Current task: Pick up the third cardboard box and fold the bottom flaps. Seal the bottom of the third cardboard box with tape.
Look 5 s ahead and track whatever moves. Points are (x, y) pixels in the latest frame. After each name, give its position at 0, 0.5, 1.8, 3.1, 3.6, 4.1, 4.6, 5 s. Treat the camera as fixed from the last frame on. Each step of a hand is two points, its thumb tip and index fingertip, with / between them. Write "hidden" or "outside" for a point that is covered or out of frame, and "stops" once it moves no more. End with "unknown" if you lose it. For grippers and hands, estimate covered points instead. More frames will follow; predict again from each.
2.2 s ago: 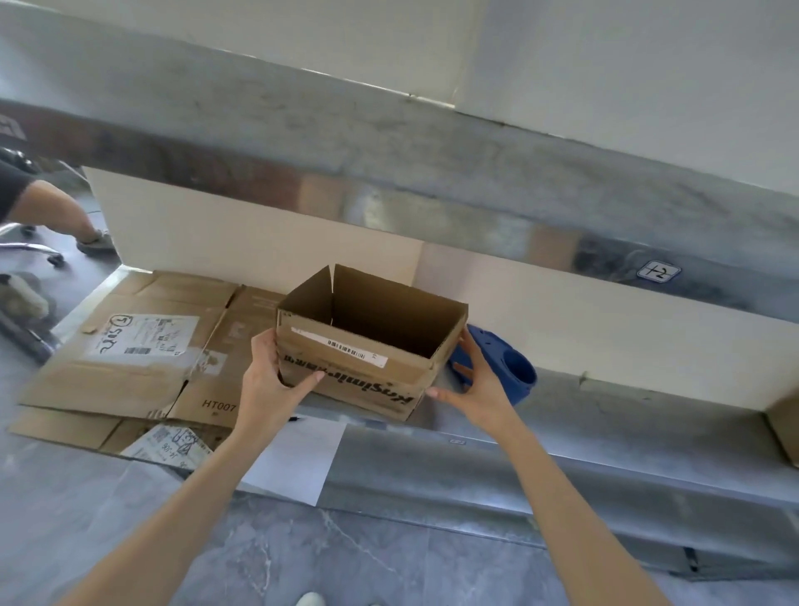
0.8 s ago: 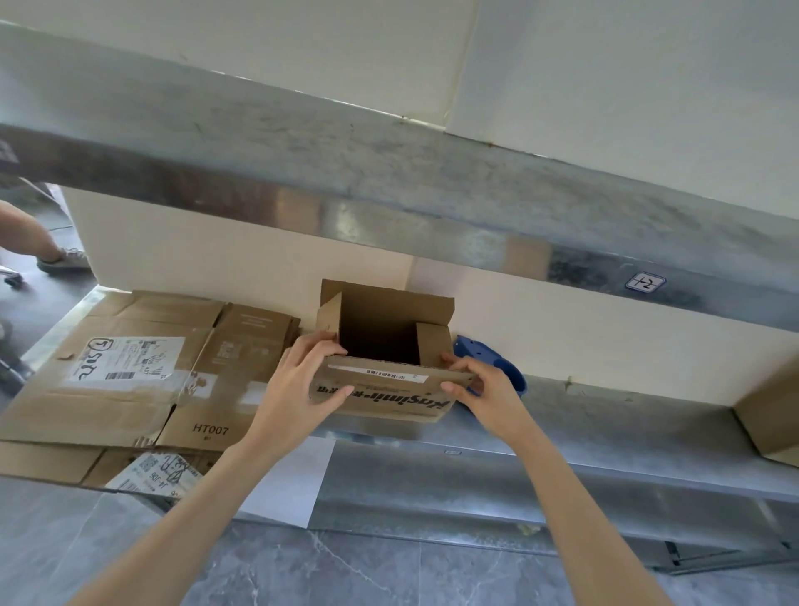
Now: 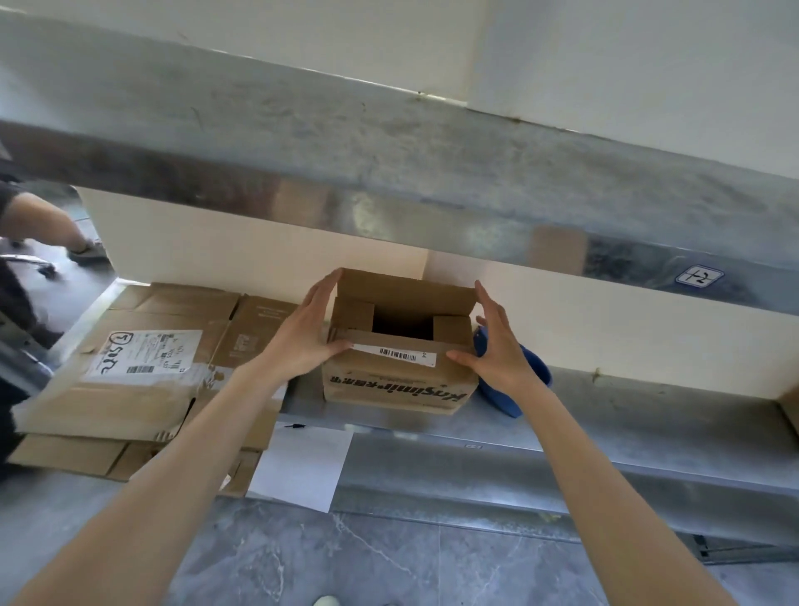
small brown cardboard box with barcode label: (401, 344) (399, 353) (412, 356) (407, 368) (412, 379) (418, 379) (407, 375) (428, 378)
blue tape dispenser: (519, 372) (519, 372) (508, 366) (444, 340) (437, 345) (441, 344) (426, 339) (451, 343)
left hand: (354, 343)/(339, 267) (352, 345)/(359, 322) (359, 360)/(361, 339) (376, 358)/(374, 339) (379, 359)/(380, 340) (383, 364)/(385, 333) (364, 363)/(369, 335) (390, 365)/(394, 339)
right hand: (447, 351)/(476, 286) (450, 358)/(455, 347) (485, 370)/(500, 331) (433, 354)/(429, 291) (433, 355)/(422, 299) (433, 355)/(426, 301) (416, 352)/(408, 300) (441, 355)/(436, 304)

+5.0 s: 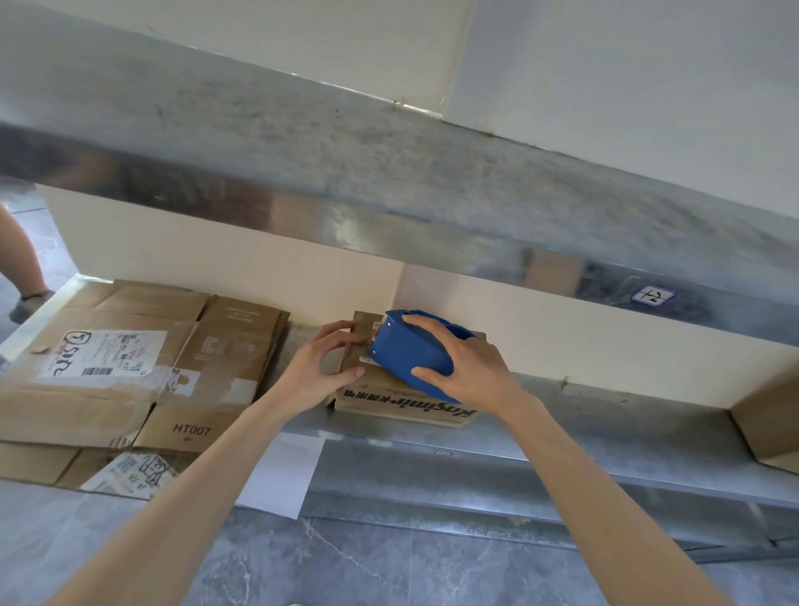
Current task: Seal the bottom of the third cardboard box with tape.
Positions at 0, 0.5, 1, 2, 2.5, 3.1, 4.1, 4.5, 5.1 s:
small brown cardboard box with barcode label: (399, 385) (407, 367) (417, 366) (388, 365) (378, 363) (397, 363) (397, 385) (390, 383) (389, 385)
blue tape dispenser: (419, 352) (477, 355) (514, 353) (494, 372) (485, 370) (500, 376) (499, 397) (443, 358) (413, 354)
left hand: (361, 371)/(366, 345) (365, 372)/(369, 344) (365, 372)/(372, 342) (333, 366)/(338, 342) (322, 368)/(328, 343) (338, 379)/(344, 351) (348, 396)/(350, 369) (352, 383)/(356, 348) (352, 337)/(368, 314)
right hand: (413, 362)/(408, 312) (468, 363)/(470, 316) (506, 357)/(513, 331) (464, 375)/(490, 347) (455, 374)/(482, 346) (470, 375)/(497, 350) (480, 399)/(496, 371) (432, 382)/(431, 326) (403, 392)/(389, 334)

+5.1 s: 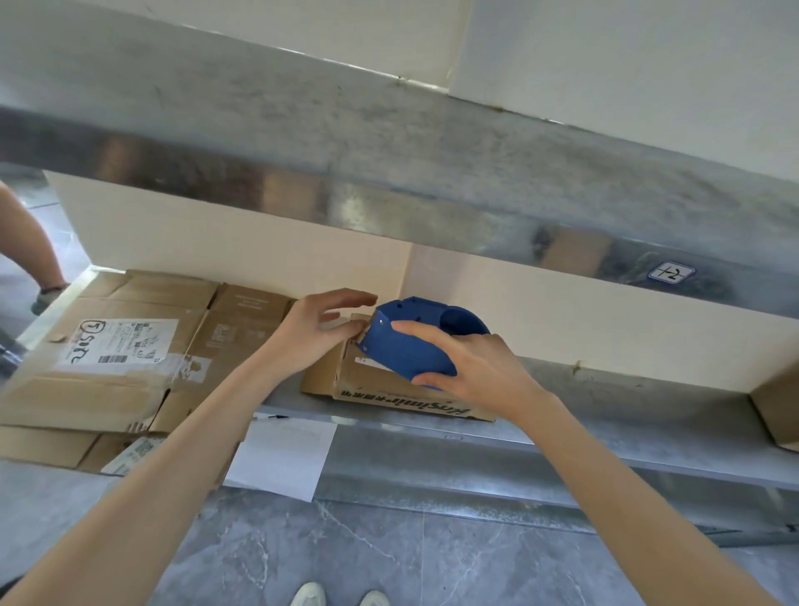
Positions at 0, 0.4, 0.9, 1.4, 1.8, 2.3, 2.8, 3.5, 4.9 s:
blue tape dispenser: (421, 339) (423, 353) (468, 362) (471, 360) (459, 356) stops
left hand: (359, 322)/(376, 299) (356, 329)/(383, 305) (329, 330)/(343, 319) (358, 350)/(361, 311) (347, 349)/(354, 323) (341, 351)/(349, 329) (341, 352)/(348, 332) (338, 349)/(335, 325) (335, 354)/(332, 329)
right hand: (412, 377)/(396, 318) (417, 390)/(400, 331) (465, 383)/(452, 327) (460, 370)/(446, 323) (448, 364)/(434, 321) (441, 364)/(425, 326) (439, 357)/(421, 323) stops

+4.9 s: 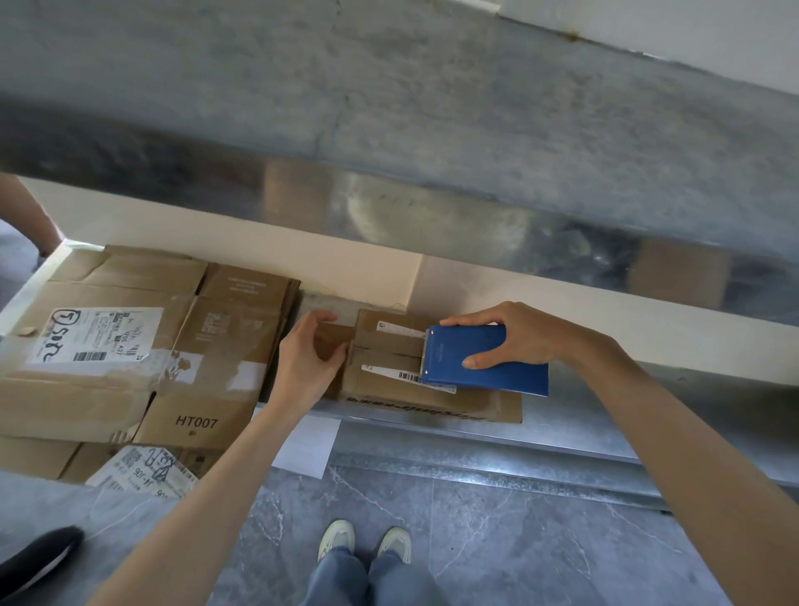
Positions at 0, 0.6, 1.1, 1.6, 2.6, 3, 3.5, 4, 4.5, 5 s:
blue tape dispenser: (481, 359) (481, 359) (513, 367) (594, 390) (535, 390) (549, 370) (559, 372) (557, 374) (566, 377) (566, 377)
left hand: (342, 347)/(338, 320) (401, 362)/(401, 323) (423, 376)/(408, 323) (431, 386)/(418, 323) (429, 382)/(419, 330) (431, 382)/(418, 331) (431, 382)/(418, 331) (427, 385)/(415, 329) (421, 390)/(412, 329) (414, 396)/(415, 336)
right hand: (459, 359)/(442, 319) (461, 357)/(441, 319) (497, 367)/(470, 325) (582, 390)/(556, 350) (506, 391)/(493, 351) (540, 366)/(556, 324) (545, 368)/(566, 340) (562, 369)/(571, 342) (466, 366)/(460, 332) (439, 390)/(426, 347)

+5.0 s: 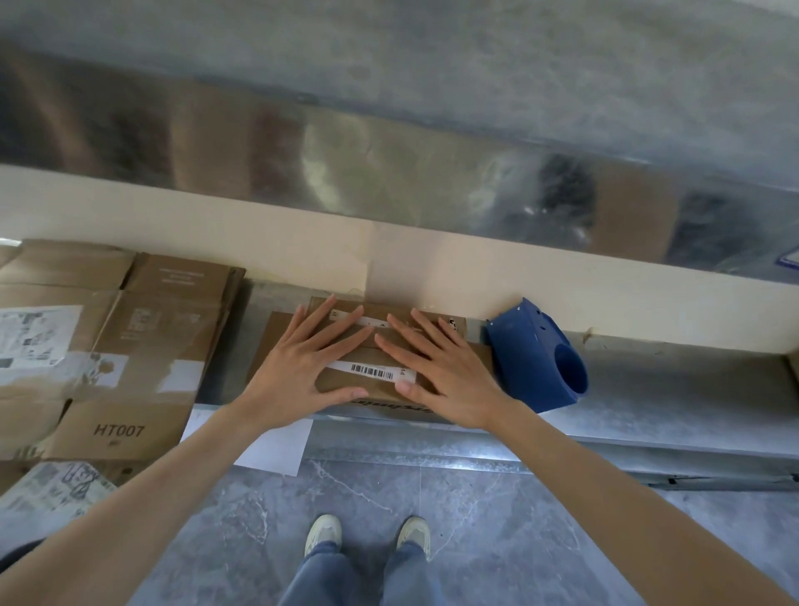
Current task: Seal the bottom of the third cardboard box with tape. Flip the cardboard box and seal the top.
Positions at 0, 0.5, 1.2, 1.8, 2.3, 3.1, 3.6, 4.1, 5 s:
small brown cardboard box with barcode label: (380, 354) (380, 354) (380, 354) (377, 352) (376, 351) (397, 358) stops
blue tape dispenser: (534, 356) (534, 356) (534, 356) (534, 356) (534, 356) (531, 360) (534, 358) (534, 354) (573, 357)
left hand: (367, 387)/(369, 322) (368, 364)/(354, 304) (365, 394)/(364, 322) (370, 376)/(345, 317) (361, 365)/(317, 310) (438, 393)/(399, 350) (430, 399)/(393, 357) (423, 398)/(394, 361) (441, 408)/(421, 371)
right hand: (395, 379)/(381, 333) (412, 348)/(411, 306) (406, 361)/(397, 320) (412, 349)/(422, 317) (425, 348)/(419, 323) (521, 356)/(517, 320) (524, 364)/(524, 318) (524, 371)/(508, 331) (561, 362)/(561, 316)

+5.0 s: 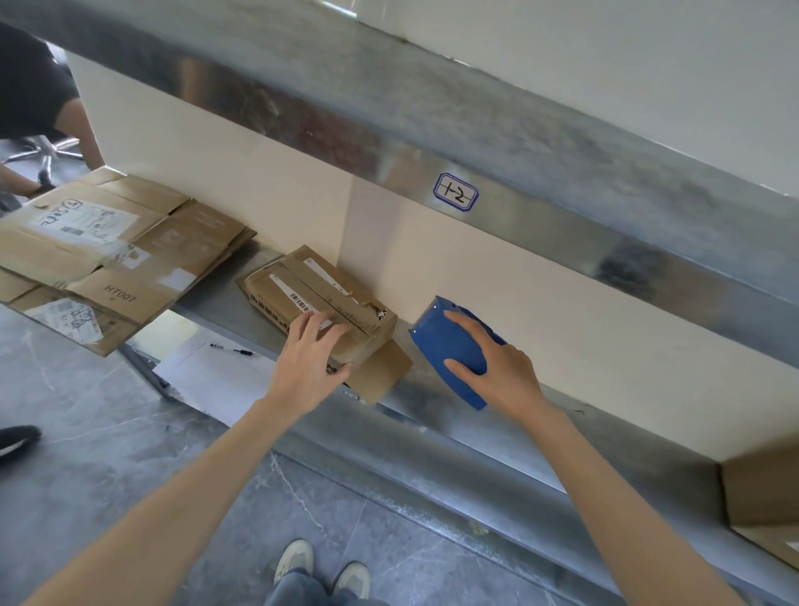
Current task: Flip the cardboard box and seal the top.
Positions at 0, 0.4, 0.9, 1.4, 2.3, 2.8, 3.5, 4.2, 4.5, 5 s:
small brown cardboard box with barcode label: (321, 309) (311, 308) (311, 308) (311, 308) (311, 308) (311, 308) (307, 302) (308, 301) (295, 309) (282, 311)
blue tape dispenser: (456, 349) (416, 346) (396, 363) (444, 377) (448, 363) (444, 358) (442, 356) (439, 346) (418, 354) (405, 352)
left hand: (348, 367)/(344, 333) (342, 339)/(345, 305) (321, 346)/(350, 336) (296, 366)/(310, 354) (321, 367)/(332, 351) (316, 360)/(328, 343) (327, 369)/(326, 347) (352, 378)/(341, 332) (322, 384)/(324, 345) (308, 387)/(311, 351)
right hand: (449, 354)/(452, 310) (413, 361)/(399, 313) (398, 382)/(367, 339) (442, 387)/(415, 347) (440, 373)/(415, 335) (441, 368)/(414, 332) (439, 366)/(410, 329) (432, 358)/(407, 319) (413, 371)/(381, 333) (408, 364)/(377, 331)

